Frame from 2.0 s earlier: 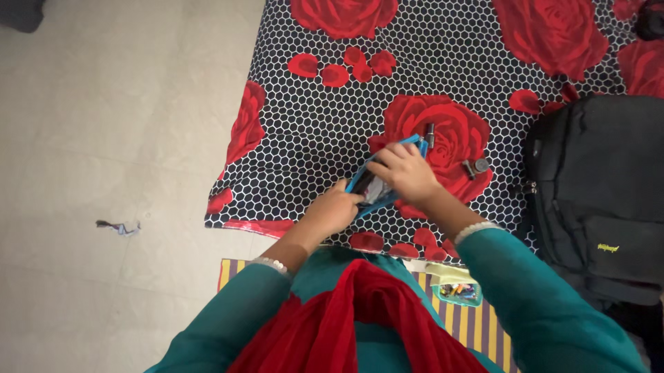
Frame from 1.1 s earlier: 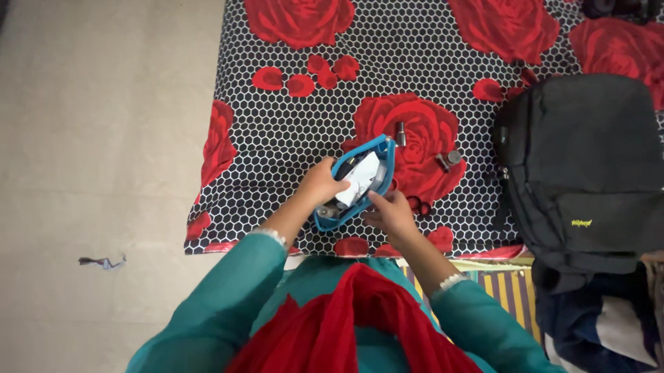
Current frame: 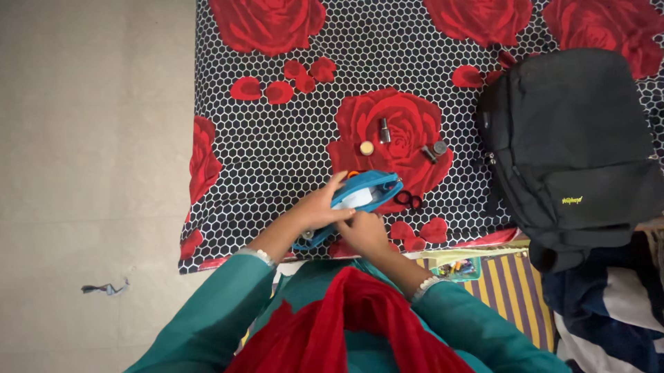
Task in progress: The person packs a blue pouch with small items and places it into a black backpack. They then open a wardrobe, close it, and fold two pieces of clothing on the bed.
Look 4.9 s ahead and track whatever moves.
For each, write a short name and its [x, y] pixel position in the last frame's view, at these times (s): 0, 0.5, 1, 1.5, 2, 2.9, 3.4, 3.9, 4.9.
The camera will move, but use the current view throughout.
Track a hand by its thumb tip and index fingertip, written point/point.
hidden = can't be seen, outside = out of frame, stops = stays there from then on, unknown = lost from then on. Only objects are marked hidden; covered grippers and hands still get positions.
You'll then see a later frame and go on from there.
blue zip pouch: [353, 202] [362, 192] [337, 191] [317, 187] [355, 195] [345, 191] [340, 199] stops
small round jar with gold lid: [366, 148] [366, 148] [366, 148] [379, 153] [450, 176] [393, 182] [367, 186] [347, 203] [374, 189]
left hand: [348, 215]/[340, 176] [343, 231]/[346, 180] [324, 196]/[332, 183] [310, 196]/[321, 169] [343, 204]/[357, 180] [326, 221]/[331, 197] [327, 232]/[333, 220] [322, 222]/[329, 208] [346, 212]/[349, 205]
right hand: [336, 221]/[347, 228] [366, 210]/[365, 217] [396, 167]/[398, 170] [378, 175]/[379, 159] [454, 179]/[453, 169] [400, 187]/[396, 171] [375, 193]/[373, 177] [356, 212]/[352, 195] [384, 196]/[381, 182]

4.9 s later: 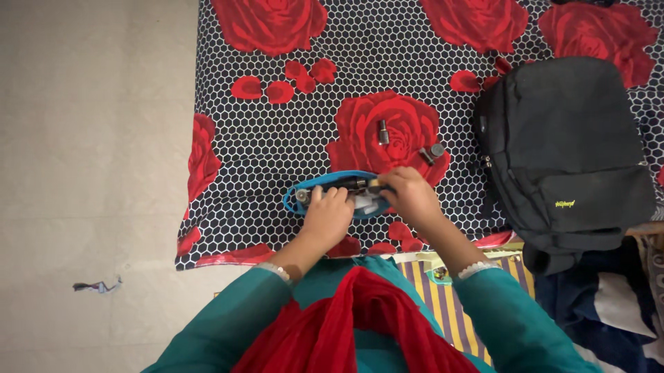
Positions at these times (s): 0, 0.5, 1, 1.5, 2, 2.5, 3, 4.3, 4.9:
small round jar with gold lid: [437, 150] [437, 150] [435, 153] [430, 157] [378, 185] [360, 186] [351, 178] [384, 182] [390, 185]
left hand: [346, 209]/[348, 203] [347, 214]/[346, 203] [336, 219]/[341, 201] [342, 225]/[346, 201] [370, 179]/[378, 187] [338, 176]/[334, 169] [320, 188]/[325, 186] [386, 191]/[385, 171] [378, 182]/[384, 176]
right hand: [384, 194]/[382, 180] [376, 195]/[377, 192] [442, 168]/[434, 148] [417, 162]/[431, 149] [376, 201]/[378, 176] [359, 197]/[361, 176] [379, 188]/[368, 178] [392, 189]/[388, 180] [391, 202]/[389, 170]

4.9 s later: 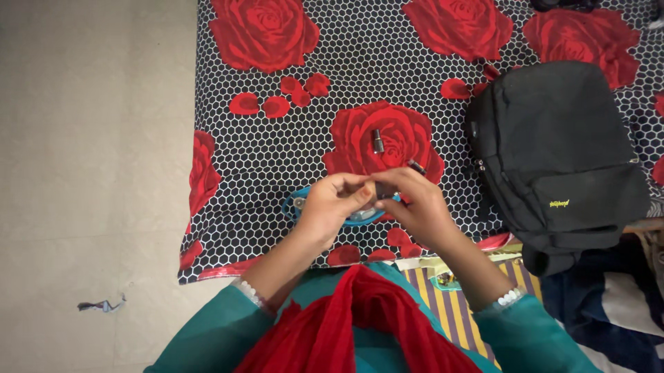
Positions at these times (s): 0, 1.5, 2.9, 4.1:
small round jar with gold lid: [378, 190] [355, 190] hidden hidden
small dark lipstick tube: [416, 167] [414, 170] [415, 186] hidden
left hand: [367, 187]/[373, 182] [342, 212]/[329, 209] [336, 234]/[349, 223] [334, 227]/[336, 225]
right hand: [379, 207]/[375, 176] [409, 178]/[414, 176] [419, 184]/[426, 177] [349, 212]/[348, 210]

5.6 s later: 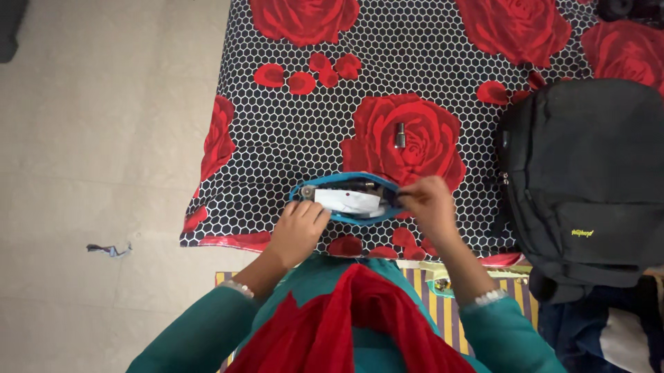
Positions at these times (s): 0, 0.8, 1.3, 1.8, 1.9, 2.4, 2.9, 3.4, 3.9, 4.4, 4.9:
black hair tie: [400, 197] [352, 205] hidden hidden hidden hidden hidden hidden hidden hidden hidden
black hair tie: [411, 203] [411, 203] [411, 203] [411, 203] [411, 203] [412, 203] [396, 192] hidden hidden hidden hidden
left hand: [320, 223]/[327, 212] [322, 220]/[326, 208] [323, 221]/[328, 206] [318, 217]/[326, 202] [312, 218]/[325, 206] [318, 227]/[328, 207] [319, 222]/[326, 202] [317, 220]/[325, 195] [316, 223]/[325, 196] [314, 222]/[321, 198] [362, 230]/[365, 191]
right hand: [403, 198]/[403, 190] [356, 208]/[358, 199] [342, 209]/[336, 207] [345, 228]/[342, 206] [357, 206]/[353, 195] [412, 206]/[417, 200] [404, 191]/[412, 192] [338, 212]/[334, 211] [321, 238]/[335, 217] [342, 224]/[340, 206] [433, 209]/[437, 209]

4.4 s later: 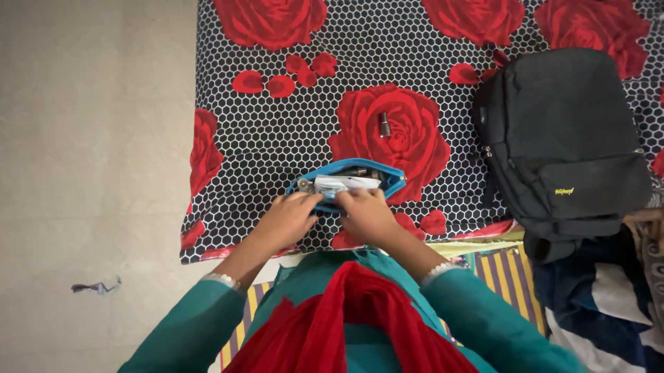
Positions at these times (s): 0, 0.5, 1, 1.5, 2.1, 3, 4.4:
blue zip pouch: [348, 184] [354, 187] [340, 181] [294, 177] [299, 196] [382, 192] [369, 200]
orange and red hair ties: hidden hidden hidden [360, 174] [357, 174] [461, 188] [356, 203]
left hand: [316, 221]/[320, 197] [363, 223]/[362, 185] [335, 188]/[334, 188] [291, 184]/[287, 181] [298, 203]/[294, 199] [371, 201]/[376, 175] [337, 234]/[330, 219]
right hand: [344, 220]/[339, 202] [431, 196]/[434, 196] [403, 195]/[406, 195] [385, 193]/[387, 188] [362, 178]/[363, 176] [462, 186]/[462, 181] [366, 206]/[365, 196]

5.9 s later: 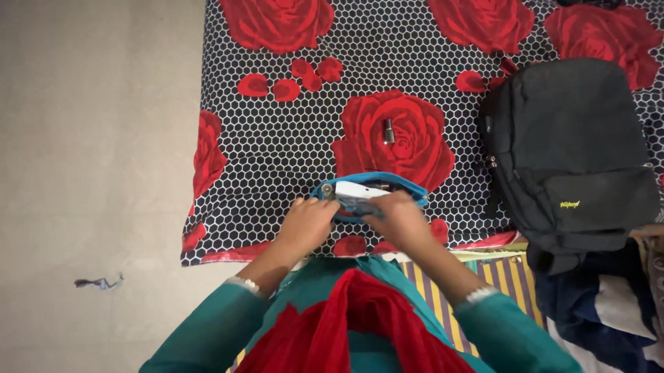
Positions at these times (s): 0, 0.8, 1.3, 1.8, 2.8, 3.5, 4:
blue zip pouch: [370, 196] [362, 212] [362, 205] [349, 212] [356, 204] [353, 205] [358, 200]
thin black hairpin: hidden [378, 170] [390, 176] [410, 181] hidden hidden hidden
left hand: [329, 222]/[337, 208] [356, 218]/[355, 220] [354, 221]/[348, 212] [335, 201]/[340, 193] [324, 194]/[328, 189] [321, 192]/[325, 187] [356, 209]/[357, 188]
right hand: [363, 220]/[368, 197] [393, 232]/[396, 217] [391, 183]/[394, 177] [417, 190]/[415, 183] [367, 223]/[361, 223] [390, 148]/[394, 140] [395, 156]/[411, 137]

